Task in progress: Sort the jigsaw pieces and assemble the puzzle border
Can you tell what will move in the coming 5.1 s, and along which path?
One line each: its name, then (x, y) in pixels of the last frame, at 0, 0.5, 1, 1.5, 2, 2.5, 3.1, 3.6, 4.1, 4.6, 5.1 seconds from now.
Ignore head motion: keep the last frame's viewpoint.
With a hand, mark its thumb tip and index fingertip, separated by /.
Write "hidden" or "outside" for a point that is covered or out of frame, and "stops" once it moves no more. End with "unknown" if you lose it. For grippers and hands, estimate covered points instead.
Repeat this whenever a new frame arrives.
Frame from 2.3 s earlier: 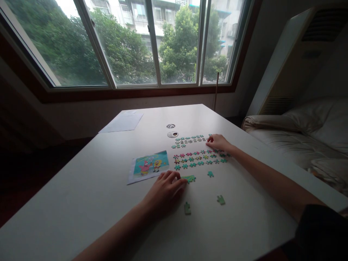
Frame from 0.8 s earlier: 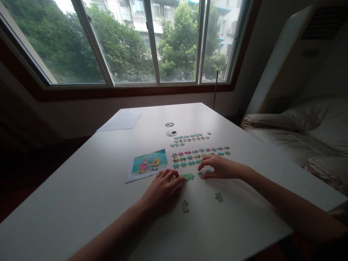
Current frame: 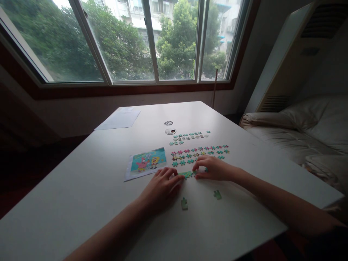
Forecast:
green edge jigsaw piece: (181, 143) (181, 143) (181, 143) (181, 143) (181, 143) (181, 143) (181, 142) (194, 157) (196, 171) stops
right hand: (196, 178)/(194, 173) (196, 178)/(193, 173) (195, 177)/(193, 172) (195, 178)/(192, 173) (204, 165)/(201, 163) (187, 144)/(184, 143) (182, 145)/(182, 142) (195, 160)/(195, 158) (197, 170)/(196, 170) stops

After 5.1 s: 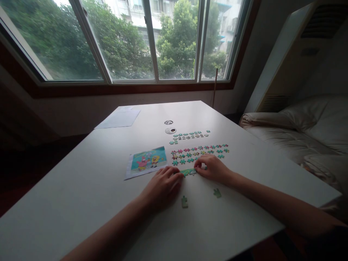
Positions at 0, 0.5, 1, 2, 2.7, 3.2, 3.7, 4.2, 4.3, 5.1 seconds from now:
green edge jigsaw piece: (176, 143) (176, 143) (176, 143) (176, 143) (176, 142) (182, 143) (185, 145) (184, 143) (183, 142) (201, 168)
left hand: (179, 184)/(185, 179) (172, 176)/(175, 169) (173, 175)/(176, 173) (170, 174)/(174, 172) stops
right hand: (197, 168)/(196, 170) (211, 165)/(210, 163) (210, 171)/(208, 167) (180, 142)/(178, 140) (177, 143)/(177, 142) (188, 143)/(182, 143) (185, 146)/(189, 145) (184, 144)/(185, 143) (183, 143)/(185, 142) (202, 168)/(201, 166)

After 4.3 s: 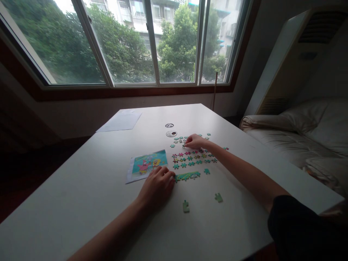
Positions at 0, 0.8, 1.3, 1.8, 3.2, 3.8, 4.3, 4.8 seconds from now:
green edge jigsaw piece: (185, 146) (203, 173) (202, 174) (202, 175) (201, 174) (197, 175) (196, 175) hidden
teal edge jigsaw piece: (172, 146) (172, 146) (172, 146) (172, 146) (174, 148) (199, 162) (198, 170) (199, 173)
right hand: (185, 147)/(187, 147) (204, 173)/(203, 171) (203, 174)/(202, 172) (202, 176)/(201, 174) (175, 151)/(174, 149) (200, 166)/(199, 164) (200, 171)/(198, 170) (200, 172)/(198, 171)

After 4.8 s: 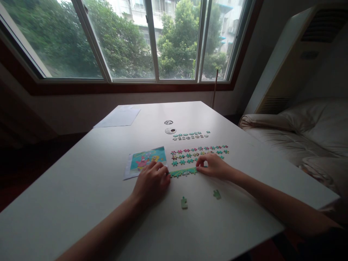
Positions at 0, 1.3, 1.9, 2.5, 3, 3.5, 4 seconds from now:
teal edge jigsaw piece: (196, 133) (196, 133) (196, 133) (194, 130) (196, 149) (204, 164) (203, 166)
left hand: (167, 174)/(168, 175) (174, 180)/(180, 177) (173, 178)/(179, 177) (172, 176)/(177, 177) (172, 178)/(178, 177) (175, 178)/(181, 177) (176, 178)/(180, 177)
right hand: (199, 168)/(197, 167) (210, 162)/(208, 161) (198, 133)/(197, 131) (195, 134)/(195, 131) (201, 151)/(197, 150) (206, 167)/(203, 165) (204, 167)/(203, 167)

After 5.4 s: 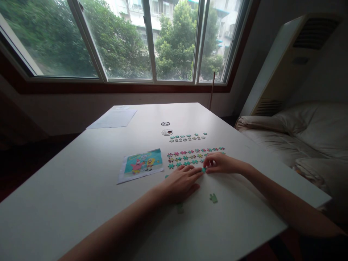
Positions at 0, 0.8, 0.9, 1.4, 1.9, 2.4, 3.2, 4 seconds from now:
green corner jigsaw piece: (180, 208) (180, 208) (180, 208) (180, 208) (181, 208) (174, 214) stops
left hand: (199, 187)/(206, 175) (163, 183)/(170, 180) (159, 184)/(168, 179) (161, 184)/(169, 179) (174, 225)/(187, 215) (166, 206)/(174, 199) (160, 194)/(170, 182) (163, 197)/(171, 184)
right hand: (207, 172)/(206, 169) (206, 173)/(205, 169) (206, 175)/(204, 170) (206, 171)/(206, 168) (216, 202)/(213, 193) (213, 191)/(212, 186) (210, 175)/(208, 171) (212, 176)/(210, 172)

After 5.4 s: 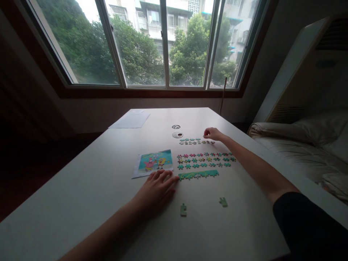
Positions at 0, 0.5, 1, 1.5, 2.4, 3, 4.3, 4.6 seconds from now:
green corner jigsaw piece: (183, 210) (183, 210) (183, 210) (183, 210) (183, 210) (183, 210) (206, 210) (206, 210)
teal edge jigsaw piece: (206, 137) (205, 197) stops
teal green jigsaw piece: (216, 138) (216, 138) (216, 138) (216, 137) (212, 189) (214, 190) (215, 190) (217, 190)
left hand: (172, 188)/(180, 178) (174, 190)/(181, 180) (174, 189)/(181, 180) (174, 189)/(181, 178) (174, 190)/(181, 180) (174, 218)/(182, 212) (202, 238)/(210, 215) (202, 239)/(211, 215)
right hand: (204, 138)/(204, 136) (206, 199)/(206, 197) (215, 150)/(213, 150) (216, 140)/(215, 138) (213, 188)/(211, 185) (219, 185)/(212, 184) (217, 193)/(216, 189) (219, 194)/(218, 189)

